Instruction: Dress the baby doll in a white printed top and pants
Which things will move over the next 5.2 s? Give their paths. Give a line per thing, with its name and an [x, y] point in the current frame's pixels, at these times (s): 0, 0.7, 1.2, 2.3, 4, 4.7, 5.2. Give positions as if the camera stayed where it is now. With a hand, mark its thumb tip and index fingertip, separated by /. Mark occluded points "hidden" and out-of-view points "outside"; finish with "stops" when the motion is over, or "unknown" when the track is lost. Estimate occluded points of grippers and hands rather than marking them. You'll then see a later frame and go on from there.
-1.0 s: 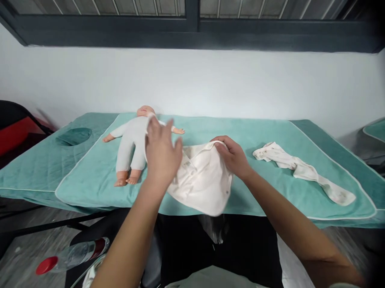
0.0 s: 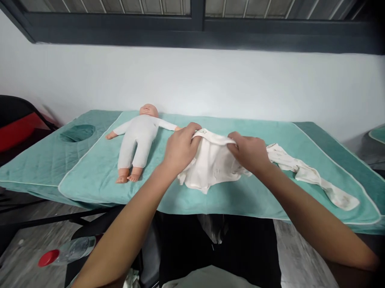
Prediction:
baby doll: [142, 131] [142, 131] [142, 131] [142, 131] [139, 132] [162, 114] [226, 132]
white printed baby top: [211, 162] [218, 153] [209, 150] [211, 138] [196, 145] stops
left hand: [196, 135]/[199, 132] [174, 133]/[176, 132] [185, 132]/[185, 133] [205, 164]/[206, 154] [123, 139]/[133, 141] [143, 122]/[155, 123] [220, 143]/[219, 141]
right hand: [234, 144]/[232, 142] [259, 139]/[256, 141] [230, 136]/[236, 140] [236, 158]/[236, 158] unknown

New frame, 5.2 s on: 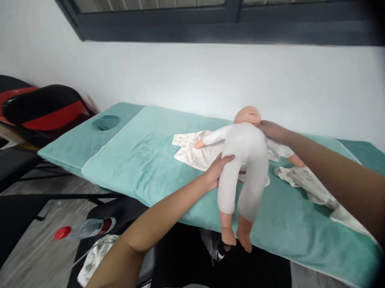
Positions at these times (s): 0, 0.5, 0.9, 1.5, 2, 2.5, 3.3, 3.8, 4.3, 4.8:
baby doll: [247, 144] [239, 153] [237, 161] [232, 161] [232, 154] [227, 144] [220, 150] [220, 148] stops
white printed baby top: [208, 156] [208, 156] [206, 153] [199, 146] [204, 149] [222, 153] [259, 161] [207, 143] [210, 145] [208, 148]
left hand: [237, 157]/[236, 152] [220, 155]/[219, 155] [197, 137]/[196, 138] [200, 132]/[200, 136] [197, 131]/[198, 134] unknown

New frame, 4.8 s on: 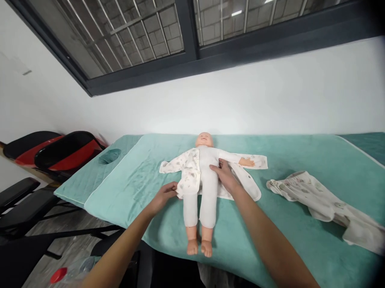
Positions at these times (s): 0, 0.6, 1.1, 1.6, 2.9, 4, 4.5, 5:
baby doll: [205, 166] [205, 162] [205, 161] [200, 155] [203, 156] [199, 167] stops
white printed baby top: [191, 170] [191, 164] [220, 180] hidden [233, 170] [198, 166] stops
white printed baby pants: [324, 204] [324, 204] [324, 204] [324, 204] [324, 204] [324, 204] [324, 204] [279, 208]
left hand: [178, 191]/[180, 188] [171, 160]/[168, 155] [202, 162]/[199, 151] [226, 155]/[233, 150] [231, 159]/[233, 157] [185, 175]/[188, 172] [179, 182]/[183, 176] [181, 209]/[188, 195]

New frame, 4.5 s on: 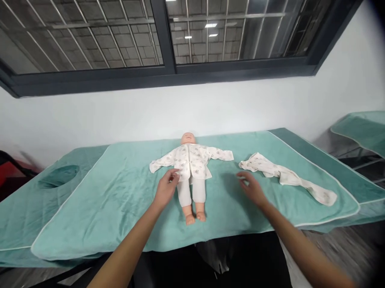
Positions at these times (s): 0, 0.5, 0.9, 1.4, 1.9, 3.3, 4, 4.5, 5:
white printed baby pants: [286, 174] [251, 177] [217, 207] outside outside [195, 196] [186, 232] [194, 232] [196, 219]
left hand: [178, 175]/[179, 171] [194, 188]/[194, 178] [196, 183]/[204, 175] unknown
right hand: [239, 179]/[237, 176] [232, 166]/[235, 166] [236, 183]/[242, 173] unknown

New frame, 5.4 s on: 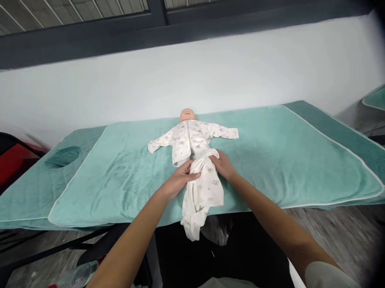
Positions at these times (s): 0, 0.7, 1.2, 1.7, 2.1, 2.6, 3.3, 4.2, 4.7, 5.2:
white printed baby pants: [202, 190] [200, 180] [197, 172] [193, 175] [190, 174] [191, 173] [192, 176] [190, 175] stops
left hand: [201, 172]/[201, 166] [198, 163]/[197, 153] [190, 149]/[191, 143] [179, 150]/[176, 153] [181, 145]/[183, 147] [182, 152]/[185, 147] [183, 152]/[176, 153] [173, 146]/[177, 147] [182, 154]/[184, 152] [173, 147]/[176, 150]
right hand: [209, 155]/[208, 157] [208, 146]/[206, 145] [213, 146]/[211, 144] [210, 151]/[211, 148] [199, 149]/[198, 153] [190, 137]/[196, 140] [181, 159]/[184, 155] [182, 152]/[179, 148] [184, 146]/[184, 147] [184, 163]/[174, 155]

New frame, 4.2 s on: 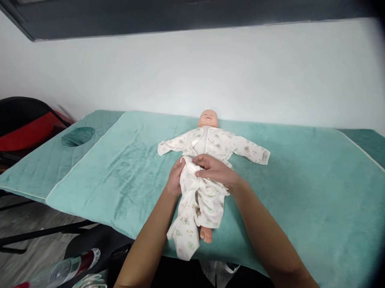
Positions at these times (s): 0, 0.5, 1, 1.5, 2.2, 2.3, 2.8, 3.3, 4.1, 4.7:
white printed baby top: [208, 143] [208, 143] [208, 143] [208, 143] [208, 143] [208, 143] [208, 143] [207, 147] [235, 160] [241, 156]
white printed baby pants: [199, 200] [201, 195] [199, 198] [196, 206] [193, 220] [193, 219] [196, 213] [193, 207] [193, 207] [193, 214]
left hand: [186, 159]/[190, 160] [195, 175]/[197, 169] [186, 162]/[188, 163] [193, 195]/[193, 185] [180, 223]/[180, 218] [182, 224]/[183, 215] [173, 192]/[177, 196] [195, 167]/[190, 159] [171, 172]/[169, 168] [182, 192]/[182, 189]
right hand: [196, 174]/[193, 165] [200, 166]/[199, 164] [196, 192]/[185, 174] [196, 190]/[192, 187] [192, 201]/[190, 201] [192, 201]/[190, 201] [195, 200]/[198, 195] [203, 164]/[205, 159] [251, 150]/[252, 151] [202, 202]/[203, 193]

